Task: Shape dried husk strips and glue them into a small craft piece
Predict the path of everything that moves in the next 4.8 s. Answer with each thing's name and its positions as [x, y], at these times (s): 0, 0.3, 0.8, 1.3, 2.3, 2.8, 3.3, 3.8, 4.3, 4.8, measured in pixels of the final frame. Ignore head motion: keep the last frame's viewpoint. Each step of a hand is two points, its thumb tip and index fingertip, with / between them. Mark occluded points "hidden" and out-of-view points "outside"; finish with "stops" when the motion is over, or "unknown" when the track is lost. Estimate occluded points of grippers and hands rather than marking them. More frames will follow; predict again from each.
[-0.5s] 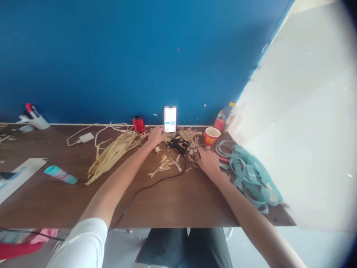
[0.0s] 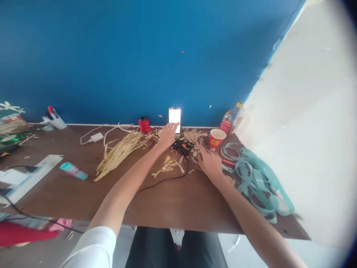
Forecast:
black hot glue gun: [182, 147] [182, 147] [182, 147] [182, 147] [178, 140] [179, 137] [176, 140] [174, 142] [176, 141] [178, 139]
dried husk craft piece: hidden hidden [183, 133] [177, 109] [157, 138] [158, 141] [162, 140] [164, 143] [166, 142] [168, 142]
left hand: [170, 133]/[178, 124] [182, 132]/[179, 132] [181, 134]/[180, 133] [173, 108]/[172, 112] [153, 128]/[153, 134] [159, 133]/[156, 131] [167, 136]/[167, 133] [168, 138]/[171, 135] [167, 138]/[168, 138] [167, 140]/[167, 137]
right hand: [202, 154]/[200, 150] [201, 153]/[200, 153] [198, 153]/[198, 153] [201, 152]/[199, 150] [185, 143]/[184, 140] [185, 139]/[181, 128] [187, 140]/[176, 130] [186, 142]/[173, 132] [188, 141]/[175, 130] [189, 139]/[177, 129]

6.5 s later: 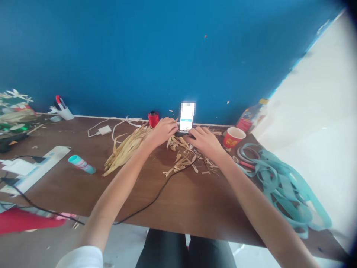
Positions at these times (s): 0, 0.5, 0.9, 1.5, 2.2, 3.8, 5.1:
black hot glue gun: [191, 137] [193, 135] [208, 130] [205, 132] [218, 131] [238, 130] [240, 132]
dried husk craft piece: [174, 139] [168, 129] [171, 133] [172, 133] [176, 129] [181, 136] [185, 135]
left hand: [178, 128]/[178, 131] [168, 120]/[166, 124] [170, 125]/[168, 129] [171, 127]/[171, 130] [169, 122]/[170, 115] [175, 135]/[176, 129] [179, 137]/[181, 141]
right hand: [196, 139]/[186, 138] [204, 138]/[191, 138] [216, 131]/[207, 125] [214, 134]/[206, 129] [223, 134]/[217, 123] [235, 136]/[243, 128] [192, 137]/[194, 141]

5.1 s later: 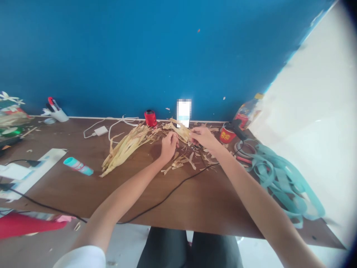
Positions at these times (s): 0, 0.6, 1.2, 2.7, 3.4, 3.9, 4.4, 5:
left hand: [176, 135]/[178, 139] [182, 136]/[181, 143] [171, 131]/[173, 137] [186, 139]/[186, 140] [185, 140]/[184, 143] [177, 134]/[177, 136] [169, 131]/[169, 131] [175, 133]/[176, 133]
right hand: [189, 134]/[191, 138] [185, 136]/[187, 140] [206, 130]/[205, 131] [187, 138]/[187, 137] [190, 142]/[187, 136] [206, 136]/[204, 134] unknown

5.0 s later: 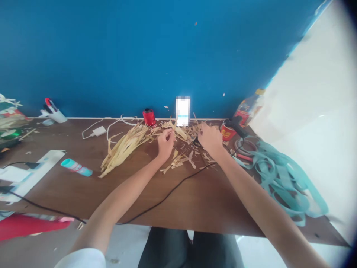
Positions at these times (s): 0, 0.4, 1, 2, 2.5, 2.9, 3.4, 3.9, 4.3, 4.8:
narrow dried husk strip: [196, 121] [191, 131] [208, 119] [201, 125] [203, 125] [203, 123] [203, 123] [197, 127] [190, 132] [187, 134]
left hand: [173, 132]/[174, 132] [184, 137]/[184, 140] [167, 149]/[165, 145] [173, 144]/[172, 143] [179, 138]/[178, 139] [177, 136]/[176, 138] [170, 130]/[169, 132] [177, 135]/[176, 138] [179, 138]/[176, 141] [180, 141]/[178, 143]
right hand: [200, 131]/[200, 129] [191, 126]/[190, 133] [195, 121]/[198, 125] [192, 125]/[194, 129] [192, 125]/[194, 129] [194, 125]/[195, 129] [194, 124]/[195, 129] [188, 131]/[189, 134] [188, 137]/[185, 137] [187, 138]/[183, 136]

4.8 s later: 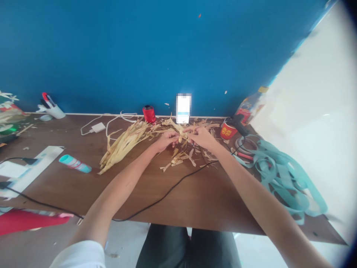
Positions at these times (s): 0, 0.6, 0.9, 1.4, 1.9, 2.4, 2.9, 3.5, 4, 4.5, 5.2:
narrow dried husk strip: [188, 131] [187, 132] [187, 131] [187, 132] [186, 130] [186, 131] [172, 133] hidden hidden hidden hidden
left hand: [181, 138]/[178, 141] [182, 140]/[180, 143] [182, 140]/[180, 143] [181, 139]/[180, 142] [181, 138]/[182, 137] [177, 130]/[174, 132] [177, 135]/[177, 133] [182, 137]/[186, 137] [181, 131]/[182, 137] [179, 131]/[184, 133] [182, 133]/[180, 136]
right hand: [188, 135]/[183, 133] [186, 141]/[187, 145] [187, 140]/[182, 137] [186, 140]/[181, 136] [187, 135]/[183, 133] [189, 130]/[189, 130] [178, 137]/[180, 138] [179, 138]/[181, 140] [182, 135]/[184, 137] [184, 142]/[183, 144] [183, 138]/[185, 140]

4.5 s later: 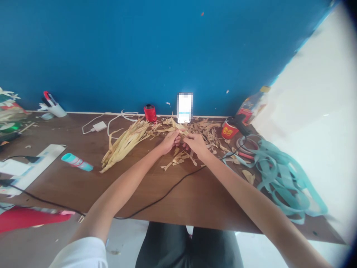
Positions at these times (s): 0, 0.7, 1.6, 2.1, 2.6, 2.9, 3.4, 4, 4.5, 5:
right hand: [185, 141]/[184, 144] [184, 137]/[185, 140] [184, 134]/[186, 138] [188, 132]/[186, 133] [185, 134]/[187, 129] [181, 139]/[185, 128] [185, 135]/[184, 131] [188, 130]/[187, 130] [187, 132]/[186, 133] [183, 136]/[188, 127]

